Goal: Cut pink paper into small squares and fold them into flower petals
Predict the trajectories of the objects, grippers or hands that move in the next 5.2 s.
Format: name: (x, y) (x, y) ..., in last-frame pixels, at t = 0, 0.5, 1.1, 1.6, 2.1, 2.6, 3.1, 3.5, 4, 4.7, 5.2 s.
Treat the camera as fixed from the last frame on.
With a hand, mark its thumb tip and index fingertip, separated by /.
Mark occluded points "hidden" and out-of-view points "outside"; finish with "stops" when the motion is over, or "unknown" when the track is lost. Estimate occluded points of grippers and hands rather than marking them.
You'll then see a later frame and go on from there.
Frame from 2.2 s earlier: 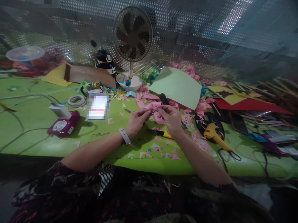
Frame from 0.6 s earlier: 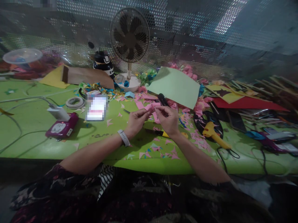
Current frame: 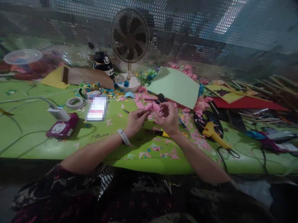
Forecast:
folded pink paper flower: (153, 108) (154, 108) (155, 108) (154, 108) (152, 104) (154, 106) (161, 101) (162, 99) (166, 99) (224, 76) hidden
left hand: (152, 111)/(152, 113) (154, 112)/(153, 116) (152, 113)/(154, 115) (150, 114)/(152, 113) (148, 108)/(148, 110) (150, 110)/(148, 114) (145, 108)/(147, 107) (144, 109)/(145, 108) (145, 111)/(146, 109) (146, 112)/(147, 111) (146, 113)/(148, 111)
right hand: (154, 112)/(159, 106) (156, 111)/(160, 104) (157, 111)/(160, 104) (156, 111)/(160, 103) (158, 108)/(158, 104) (161, 107)/(156, 104) (167, 101)/(164, 100) (171, 101)/(166, 98) (168, 101)/(169, 106) (219, 79)/(211, 82) (191, 62)/(190, 61)

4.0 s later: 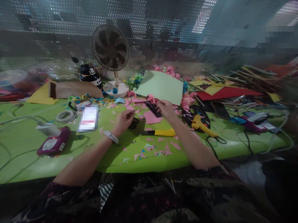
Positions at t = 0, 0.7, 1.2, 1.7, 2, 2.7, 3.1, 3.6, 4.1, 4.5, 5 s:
folded pink paper flower: (153, 100) (200, 74) hidden hidden hidden hidden hidden hidden hidden hidden hidden
pink paper square: hidden hidden hidden hidden hidden (150, 117) (150, 116) (138, 116) stops
left hand: (135, 114)/(136, 112) (136, 115)/(137, 114) (136, 116)/(139, 114) (134, 115)/(137, 114) (135, 116)/(137, 114) (136, 118)/(139, 117) (136, 118)/(139, 117) (146, 121)/(144, 117) (144, 118)/(144, 116) (144, 117)/(142, 117) (142, 116)/(140, 117)
right hand: (155, 102)/(157, 106) (196, 76)/(191, 79) (170, 64)/(170, 63) (147, 124)/(151, 121) (151, 121)/(152, 120) (151, 116)/(151, 119) (153, 110)/(156, 114) (143, 123)/(139, 119) (145, 118)/(146, 119) (144, 116)/(145, 118) (144, 116)/(145, 117)

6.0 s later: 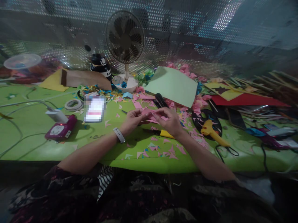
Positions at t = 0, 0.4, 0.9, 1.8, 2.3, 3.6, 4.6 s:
left hand: (150, 114)/(148, 115) (150, 112)/(147, 115) (150, 112)/(147, 114) (151, 122)/(150, 110) (148, 117)/(147, 106) (148, 114)/(145, 115) (153, 117)/(154, 116)
right hand: (152, 114)/(153, 114) (155, 111)/(157, 110) (150, 115)/(154, 117) (150, 123)/(152, 123) (155, 116)/(158, 121) (155, 119)/(150, 116) (154, 112)/(157, 115)

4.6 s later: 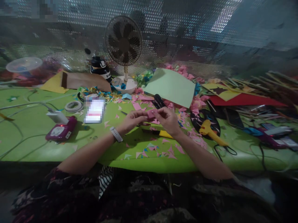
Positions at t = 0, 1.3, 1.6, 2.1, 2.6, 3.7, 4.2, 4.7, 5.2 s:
pink paper square: (152, 115) (151, 116) (150, 116) (149, 117) (127, 93) (136, 97) (139, 104) stops
black-handled scissors: (133, 121) (133, 121) (133, 121) (133, 121) (133, 121) (150, 112) (151, 115) stops
left hand: (151, 117)/(153, 117) (153, 119)/(150, 122) (153, 122)/(150, 123) (152, 120)/(149, 121) (127, 92)/(125, 96) (139, 99)/(137, 101) (144, 105)/(141, 107) (146, 107)/(144, 108) (146, 107)/(144, 109)
right hand: (152, 113)/(155, 116) (151, 115)/(154, 119) (150, 116)/(154, 119) (150, 115)/(149, 114) (143, 117)/(143, 117) (147, 115)/(153, 115) (147, 122)/(152, 118) (148, 123)/(152, 119) (149, 123)/(153, 121)

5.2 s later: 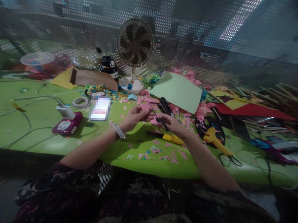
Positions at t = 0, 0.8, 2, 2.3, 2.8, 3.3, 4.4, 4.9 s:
pink paper square: (146, 107) (145, 108) (147, 107) (148, 108) (148, 109) (148, 109) (140, 109) (143, 110)
black-handled scissors: (158, 118) (158, 118) (159, 118) (159, 118) (159, 119) (160, 119) (154, 117) (143, 121)
left hand: (153, 110)/(150, 111) (153, 109)/(150, 111) (149, 106)/(144, 110) (150, 108)/(147, 111) (150, 108)/(147, 111) (149, 107)/(145, 111) (143, 106)/(142, 96) (144, 109)/(147, 95)
right hand: (154, 125)/(158, 124) (153, 124)/(159, 123) (155, 123)/(161, 124) (155, 123)/(159, 124) (154, 123)/(159, 124) (154, 123)/(160, 125) (154, 120)/(157, 121) (140, 121)/(144, 123)

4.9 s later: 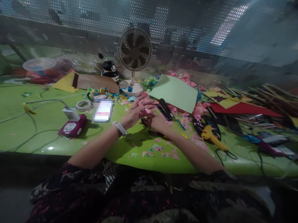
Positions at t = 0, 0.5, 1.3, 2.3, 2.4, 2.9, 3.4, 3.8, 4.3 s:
pink paper square: (145, 111) (149, 114) (145, 123) (131, 113) (132, 114) (133, 117) (132, 122) stops
black stapler: (165, 110) (165, 110) (165, 110) (165, 110) (165, 110) (165, 110) (166, 109) (168, 107) (174, 103)
left hand: (147, 110)/(148, 96) (149, 113)/(150, 97) (147, 125)/(143, 125) (135, 113)/(132, 114) (135, 114)/(133, 114) (135, 115)/(132, 119) (134, 122)/(126, 125) stops
right hand: (141, 122)/(146, 123) (149, 114)/(151, 118) (151, 121)/(152, 123) (160, 118)/(160, 120) (159, 119)/(159, 121) (162, 118)/(161, 119) (167, 113)/(170, 111) (171, 109)/(172, 104) (177, 105)/(178, 102)

